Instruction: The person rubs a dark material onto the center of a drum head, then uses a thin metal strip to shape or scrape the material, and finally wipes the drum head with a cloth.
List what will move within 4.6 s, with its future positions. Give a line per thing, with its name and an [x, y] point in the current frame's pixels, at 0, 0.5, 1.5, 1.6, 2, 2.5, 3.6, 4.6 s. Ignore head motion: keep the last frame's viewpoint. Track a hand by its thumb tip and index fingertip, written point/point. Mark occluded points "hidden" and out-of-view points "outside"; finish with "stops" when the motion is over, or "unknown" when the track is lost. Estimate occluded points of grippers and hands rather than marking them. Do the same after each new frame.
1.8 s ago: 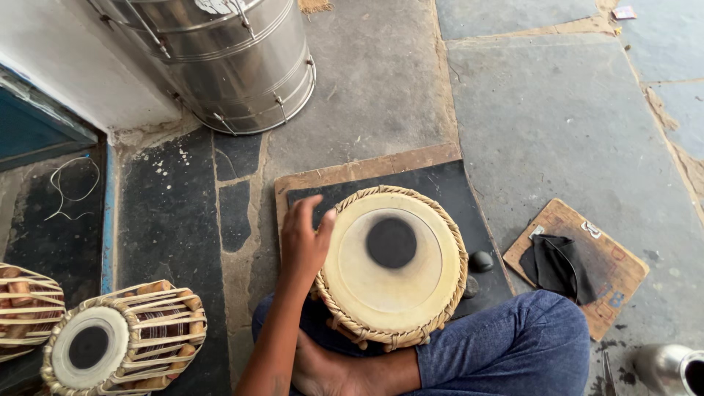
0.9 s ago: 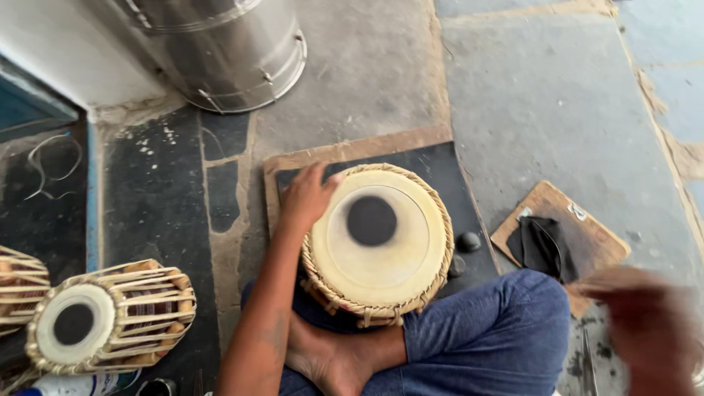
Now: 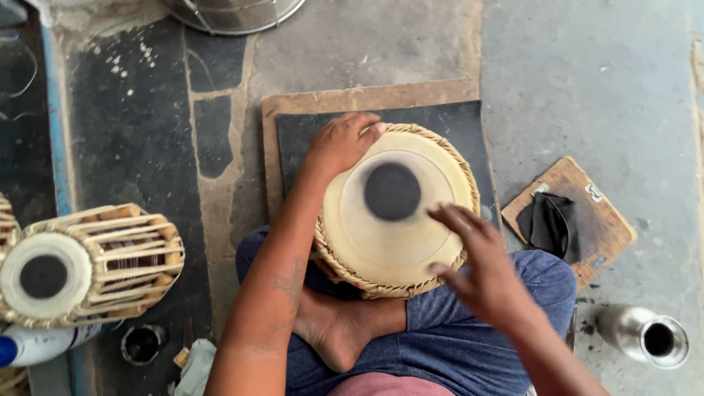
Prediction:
large tabla drum with cream head and black center: [396, 209] [397, 207] [395, 194] [399, 199] [402, 204] [401, 204] [395, 194] [404, 191]
left hand: [381, 125]/[373, 122] [381, 129]/[371, 136] [363, 136]/[362, 120] [356, 131]/[359, 120] [336, 154]/[326, 142] [347, 147]/[345, 139] [323, 158]/[308, 148] [333, 152]/[328, 142]
right hand: [429, 266]/[443, 205] [375, 246]/[389, 185] [361, 257]/[373, 197] [371, 240]/[386, 182] [385, 237]/[405, 175] [379, 262]/[394, 203] [408, 244]/[427, 194] outside

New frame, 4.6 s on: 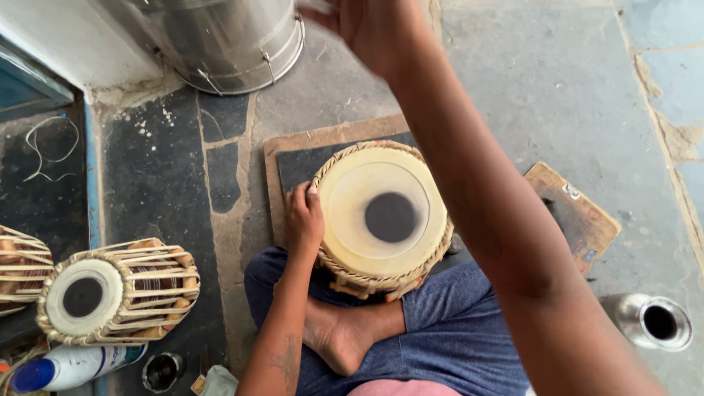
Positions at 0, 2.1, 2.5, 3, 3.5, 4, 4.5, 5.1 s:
large tabla drum with cream head and black center: [381, 217] [344, 213] [350, 227] [365, 224] [371, 226] stops
left hand: [313, 187]/[308, 180] [314, 191]/[300, 187] [317, 189]/[291, 180] [330, 180]/[320, 165] [334, 182]/[325, 161] [334, 187]/[324, 166] [325, 190]/[311, 181] [333, 182]/[324, 160]
right hand: outside [361, 255]/[377, 209] [388, 246]/[399, 205] [374, 248]/[392, 199] [365, 275]/[374, 220] [365, 263]/[378, 211] [362, 239]/[378, 188] [336, 260]/[347, 208]

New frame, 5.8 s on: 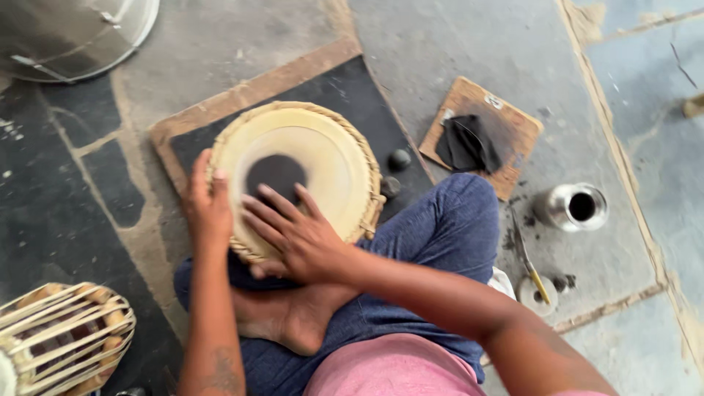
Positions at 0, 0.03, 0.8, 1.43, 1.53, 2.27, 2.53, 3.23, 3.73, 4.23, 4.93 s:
large tabla drum with cream head and black center: [293, 185] [293, 186] [274, 189] [276, 186] [275, 186] [283, 190] [280, 189] [291, 187] [296, 186] stops
white patterned cloth: [502, 284] [502, 284] [502, 284] [502, 284] [502, 284] [502, 284] [502, 284] [518, 273] [531, 254] [342, 269] outside
left hand: [220, 173]/[206, 154] [221, 173]/[208, 154] [215, 178]/[198, 161] [214, 169]/[195, 152] [213, 169]/[194, 153] [222, 178]/[203, 160] [223, 184]/[203, 167] [219, 188]/[198, 171] [268, 204]/[246, 181] [334, 265]/[329, 250] [242, 348]/[237, 309]
right hand: [262, 257]/[255, 203] [258, 247]/[246, 198] [558, 169]/[564, 160] [559, 204]/[563, 204] [564, 199]/[571, 201] [587, 214]/[589, 228] [572, 263]/[574, 258] [543, 252]/[534, 243] [564, 242]/[543, 233] [371, 329]/[353, 291] [270, 382]/[230, 318]

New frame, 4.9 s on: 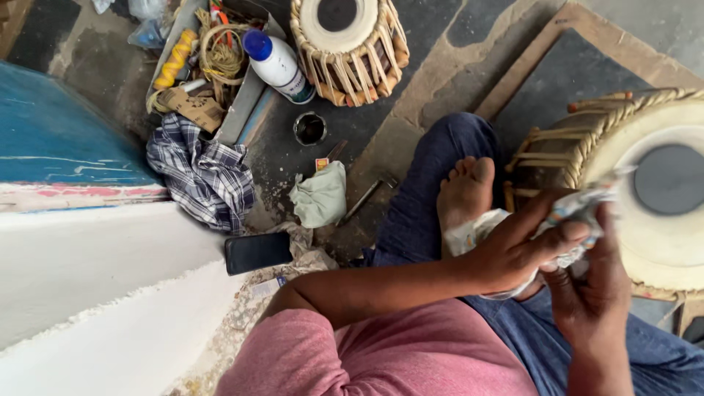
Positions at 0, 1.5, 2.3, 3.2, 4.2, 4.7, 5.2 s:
large tabla drum with cream head and black center: [649, 192] [649, 192] [649, 192] [649, 192] [666, 195] [681, 209] [651, 220]
white patterned cloth: [550, 233] [574, 158] [560, 178] hidden hidden [499, 181] [499, 181]
left hand: [566, 225]/[576, 198] [533, 147]/[506, 111] [545, 167]/[530, 150] [663, 77]/outside outside [663, 257]/outside [620, 327]/[698, 281]
right hand: [546, 265]/[606, 205] [508, 250]/[566, 188] [587, 161]/[588, 138] outside [632, 279]/outside [624, 294]/outside [613, 304]/[695, 298]

